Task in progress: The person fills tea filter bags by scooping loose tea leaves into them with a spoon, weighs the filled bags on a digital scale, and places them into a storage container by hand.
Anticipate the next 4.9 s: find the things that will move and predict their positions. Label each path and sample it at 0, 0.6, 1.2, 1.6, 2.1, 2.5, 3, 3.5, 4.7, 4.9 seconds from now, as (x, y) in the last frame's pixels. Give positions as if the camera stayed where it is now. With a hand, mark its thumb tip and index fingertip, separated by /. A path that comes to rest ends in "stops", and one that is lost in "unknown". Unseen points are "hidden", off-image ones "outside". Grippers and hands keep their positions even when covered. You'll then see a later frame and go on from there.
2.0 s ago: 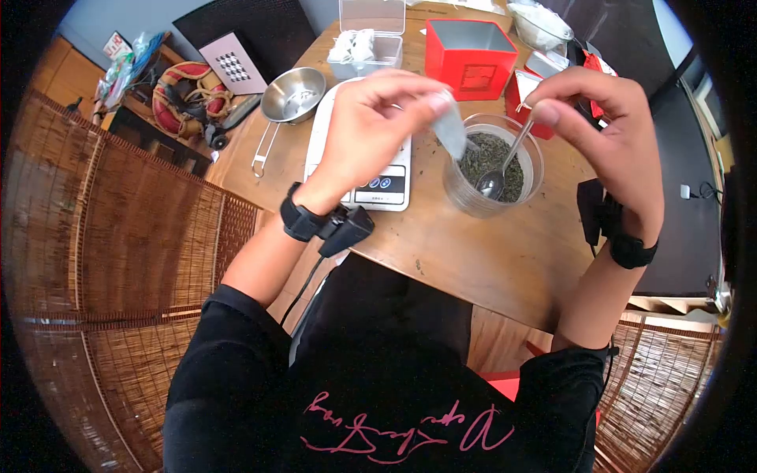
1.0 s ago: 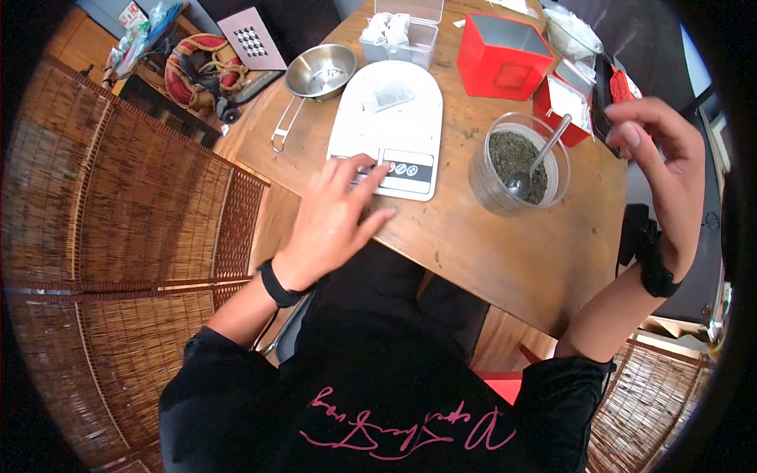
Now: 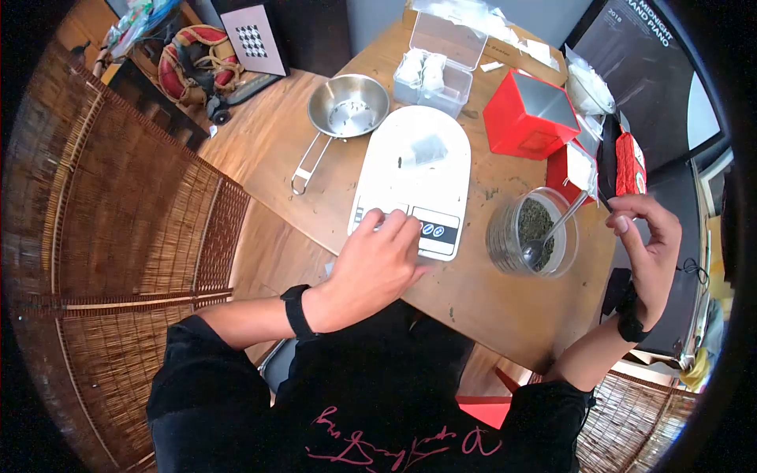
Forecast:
filled white tea filter bag: (426, 150) (426, 150) (453, 76) (455, 74) (458, 72) (459, 71) (460, 74) stops
left hand: (417, 270)/(412, 232) (409, 171)/(405, 136) (441, 84)/(435, 62) (459, 66)/(448, 50) (449, 79)/(454, 59) (453, 74)/(461, 59) (465, 73)/(469, 51) (564, 171)/(552, 151) (578, 169)/(568, 170) (572, 154)/(560, 166)
right hand: (615, 221)/(616, 207) (619, 226)/(622, 210) (635, 227)/(635, 212) (653, 236)/(650, 219) (663, 237)/(659, 221) (664, 224)/(658, 210) (651, 199)/(644, 195) (575, 178)/(584, 176) (597, 166)/(600, 162) (595, 164)/(599, 161)

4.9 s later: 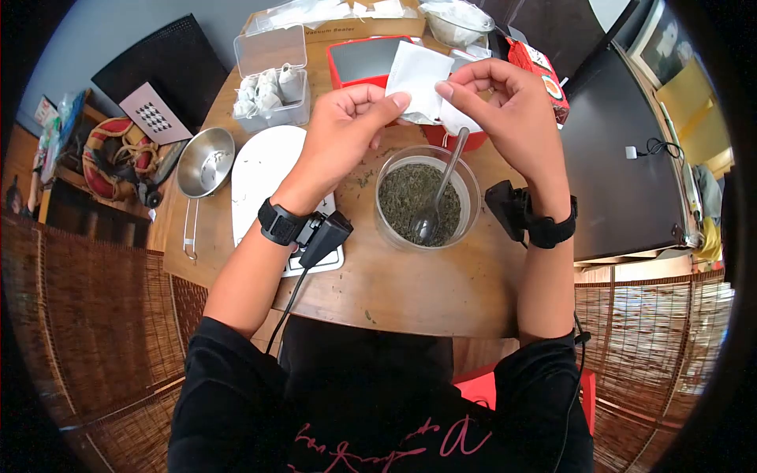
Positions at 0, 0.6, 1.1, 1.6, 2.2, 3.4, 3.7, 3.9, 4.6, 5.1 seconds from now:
white drawstring tea filter bag: (418, 82) (401, 93) (418, 92) (411, 116) (421, 130) (403, 102) (413, 120) (423, 153) (418, 146) (405, 126)
metal spoon: (444, 184) (444, 184) (444, 184) (444, 184) (444, 184) (445, 184) (454, 173) (459, 160) (449, 164) (438, 157)
left hand: (407, 97)/(403, 118) (414, 112)/(405, 132) (412, 116)/(404, 126) (400, 123)/(396, 130) (394, 127)/(392, 132) (405, 105)/(398, 81) (418, 123)/(416, 98) (430, 155)/(435, 134) (424, 156)/(418, 133) (411, 135)/(405, 107)
right hand: (444, 93)/(453, 86) (432, 115)/(437, 112) (430, 119)/(438, 120) (420, 140)/(424, 128) (440, 152)/(431, 114) (451, 160)/(465, 148) (463, 153)/(477, 146) (475, 147)/(491, 143) (454, 147)/(476, 150) (441, 134)/(463, 144)

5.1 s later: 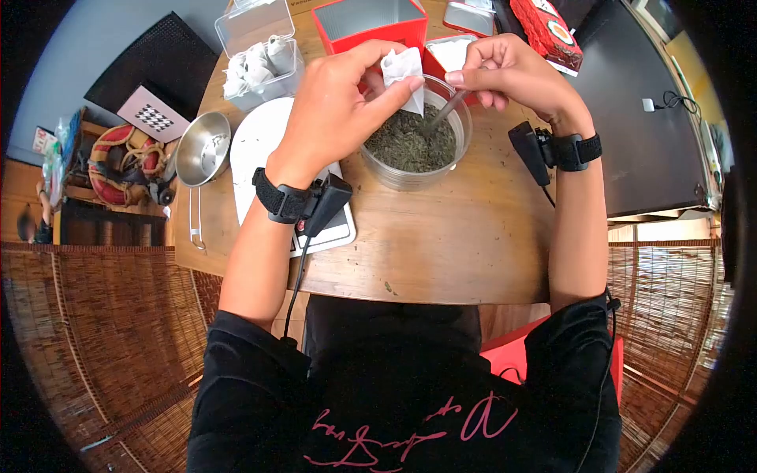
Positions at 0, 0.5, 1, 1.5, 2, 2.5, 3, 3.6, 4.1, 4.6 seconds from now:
white drawstring tea filter bag: (405, 77) (403, 82) (409, 104) (412, 115) (415, 129) (415, 151) (426, 152) (411, 115) (406, 115) (409, 105)
metal spoon: (447, 109) (456, 110) (480, 79) (476, 75) (473, 85) (472, 86) (476, 85) (479, 70) (469, 69) (497, 66)
left hand: (413, 86)/(402, 57) (408, 89)/(400, 57) (412, 119)/(415, 80) (420, 132)/(419, 85) (392, 124)/(418, 86) (395, 112)/(410, 98) (394, 146)/(408, 135) (391, 111)/(392, 97) (391, 108)/(391, 97) (389, 100)/(386, 92)
right hand: (446, 83)/(472, 93) (472, 59)/(498, 75) (518, 28)/(535, 47) (522, 28)/(539, 50) (512, 37)/(530, 53) (511, 39)/(526, 54) (513, 34)/(545, 56) (524, 23)/(552, 46) (509, 28)/(523, 41) (520, 2)/(525, 21)

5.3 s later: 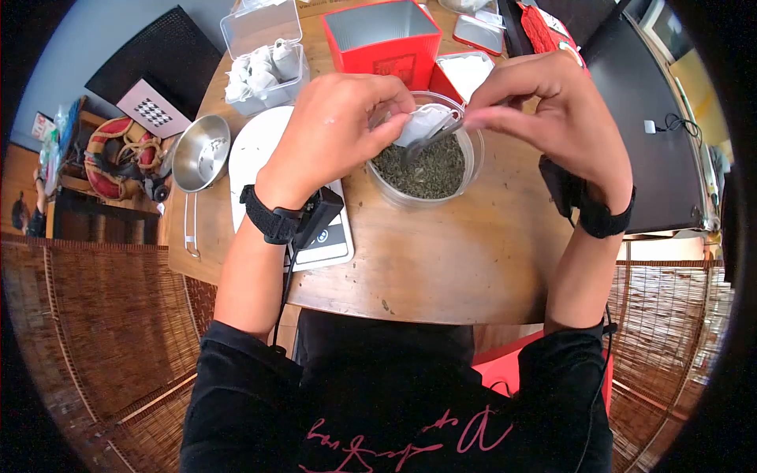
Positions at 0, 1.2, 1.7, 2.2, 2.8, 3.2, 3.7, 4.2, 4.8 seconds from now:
metal spoon: (442, 132) (453, 134) (485, 100) (489, 89) (476, 86) (495, 81) (455, 132) (447, 132) (486, 77)
right hand: (469, 128)/(468, 113) (455, 95)/(468, 114) (514, 55)/(524, 80) (529, 48)/(538, 70) (512, 48)/(514, 55) (541, 38)/(537, 49) (446, 98)/(461, 115) (442, 86)/(453, 110) (523, 28)/(520, 53)

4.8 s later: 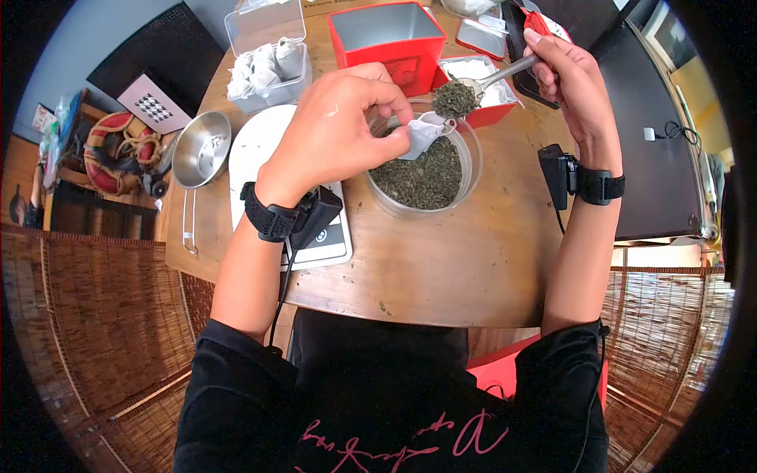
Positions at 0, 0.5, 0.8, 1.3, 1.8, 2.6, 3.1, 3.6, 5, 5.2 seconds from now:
metal spoon: (488, 80) (488, 78) (478, 85) (500, 75) (501, 78) (450, 135) (487, 89) (485, 79) (476, 90) (475, 115)
right hand: (527, 33)/(523, 58) (531, 28)/(529, 51) (513, 30)/(513, 51) (534, 23)/(538, 50) (537, 19)/(539, 43) (439, 92)/(454, 119) (520, 38)/(518, 61) (533, 28)/(533, 53) (506, 31)/(510, 54) (495, 46)/(491, 61)

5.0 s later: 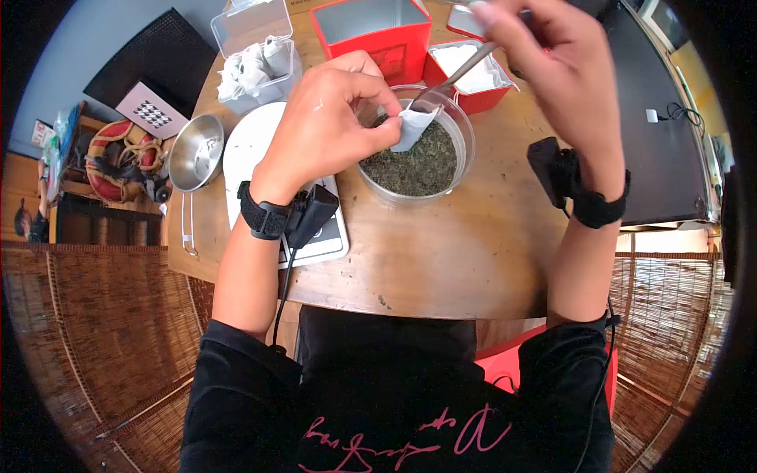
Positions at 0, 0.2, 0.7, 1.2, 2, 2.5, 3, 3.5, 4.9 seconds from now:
metal spoon: (460, 72) (460, 99) (426, 117) (449, 112) (461, 93) (469, 66) (468, 60) (461, 71) (470, 64)
right hand: (486, 8)/(494, 32) (475, 24)/(475, 41) (420, 79)/(429, 81) (440, 75)/(454, 80) (472, 37)/(480, 63) (503, 13)/(500, 37) (512, 2)/(513, 29) (487, 14)/(496, 42) (491, 14)/(498, 35)

